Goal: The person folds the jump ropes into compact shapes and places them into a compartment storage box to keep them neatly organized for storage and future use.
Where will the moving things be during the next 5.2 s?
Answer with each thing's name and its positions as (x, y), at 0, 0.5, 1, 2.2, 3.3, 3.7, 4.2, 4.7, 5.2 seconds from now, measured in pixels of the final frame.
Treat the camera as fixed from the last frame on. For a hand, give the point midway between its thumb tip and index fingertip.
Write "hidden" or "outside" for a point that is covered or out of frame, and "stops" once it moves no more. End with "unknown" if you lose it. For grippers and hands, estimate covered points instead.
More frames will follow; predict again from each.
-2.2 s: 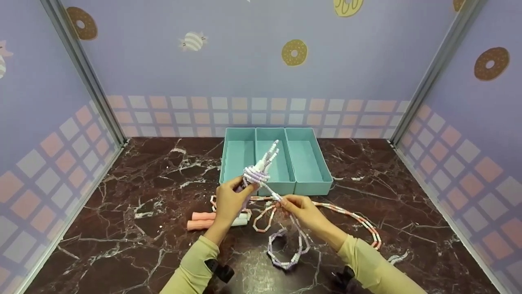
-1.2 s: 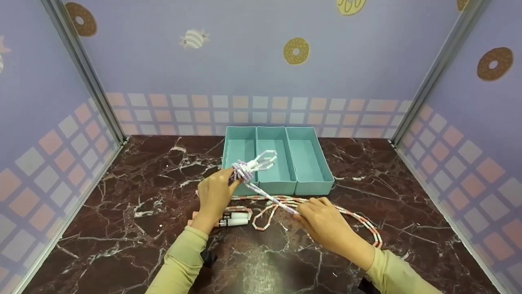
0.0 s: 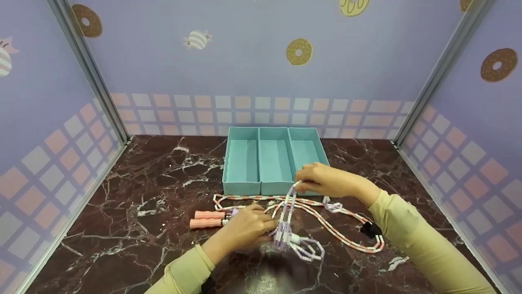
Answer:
purple and white beaded jump rope: (282, 234) (288, 241) (278, 201) (260, 181) (269, 189) (273, 198) (287, 215) (291, 229) (290, 222)
left hand: (272, 230) (277, 238) (268, 203) (251, 187) (257, 191) (263, 199) (274, 214) (279, 227) (281, 219)
right hand: (296, 188) (295, 197) (288, 205) (299, 216) (300, 216) (298, 216) (295, 203) (293, 200) (290, 200)

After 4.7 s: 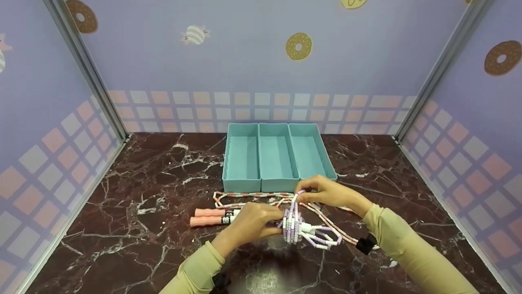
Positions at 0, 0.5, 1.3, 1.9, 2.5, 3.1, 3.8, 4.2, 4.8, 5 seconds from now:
purple and white beaded jump rope: (292, 226) (290, 219) (284, 202) (280, 194) (280, 197) (281, 197) (279, 195) stops
left hand: (280, 224) (282, 216) (273, 203) (268, 200) stops
right hand: (293, 197) (291, 197) (297, 194) (295, 199) (293, 199) (301, 195) stops

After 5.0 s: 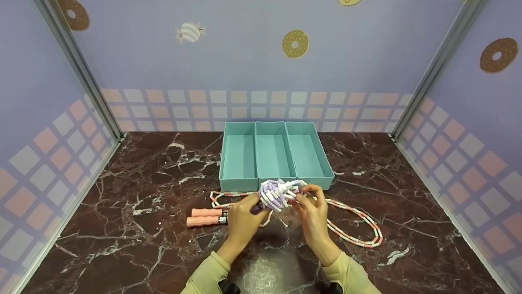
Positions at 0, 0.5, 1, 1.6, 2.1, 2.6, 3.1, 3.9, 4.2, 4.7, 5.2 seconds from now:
purple and white beaded jump rope: (274, 195) (275, 197) (272, 196) (270, 199) (273, 206) (273, 204) (274, 200) (272, 200) (273, 203) (271, 211) (267, 204)
left hand: (265, 200) (267, 201) (264, 198) (264, 202) (265, 211) (267, 207) (268, 205) (269, 212) (269, 215) (268, 220) (264, 215)
right hand: (297, 190) (296, 189) (295, 189) (294, 189) (286, 191) (284, 192) (289, 186) (294, 181) (291, 182) (286, 184) (292, 179)

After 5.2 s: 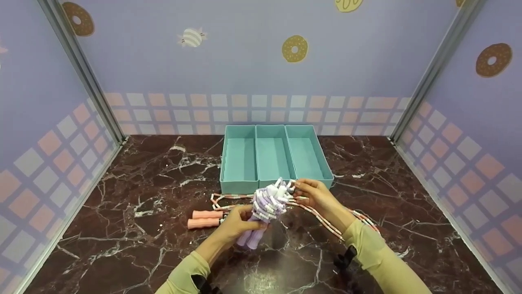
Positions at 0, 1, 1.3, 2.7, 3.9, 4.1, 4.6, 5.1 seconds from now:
purple and white beaded jump rope: (268, 206) (258, 177) (255, 171) (246, 149) (242, 139) (242, 139) (244, 155) (244, 155)
left hand: (264, 216) (255, 188) (252, 181) (246, 155) (241, 143) (241, 141) (241, 136) (239, 137)
right hand: (292, 181) (301, 170) (307, 168) (321, 168) stops

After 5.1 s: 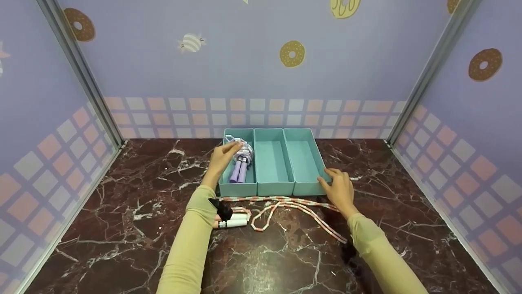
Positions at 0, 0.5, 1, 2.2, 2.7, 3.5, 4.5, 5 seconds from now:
left hand: (237, 140) (238, 144) (242, 152) (234, 199) (227, 209) (222, 218) (220, 222) (218, 226)
right hand: (318, 170) (318, 170) (318, 170) (315, 172) (302, 174) (286, 181) (283, 187) (283, 188)

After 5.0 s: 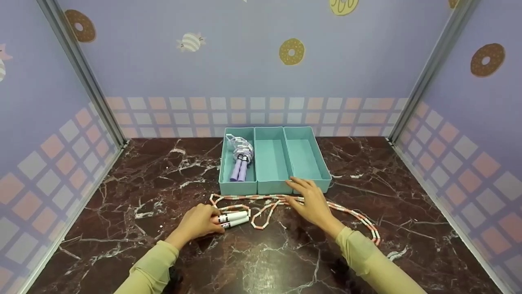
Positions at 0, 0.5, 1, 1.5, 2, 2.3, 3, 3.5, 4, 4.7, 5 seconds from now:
orange and white beaded jump rope: (233, 219) (234, 217) (240, 210) (247, 202) (254, 182) (255, 170) (251, 157) (252, 168) (252, 177) (262, 202) (262, 208)
left hand: (218, 224) (220, 223) (232, 218) (241, 210) (250, 191) (252, 180) (250, 167) (251, 175) (251, 187) (261, 210) (267, 212)
right hand: (283, 186) (282, 186) (277, 188) (267, 193) (258, 195) (255, 196) (260, 194) (269, 185) (271, 187) (269, 194) (266, 197)

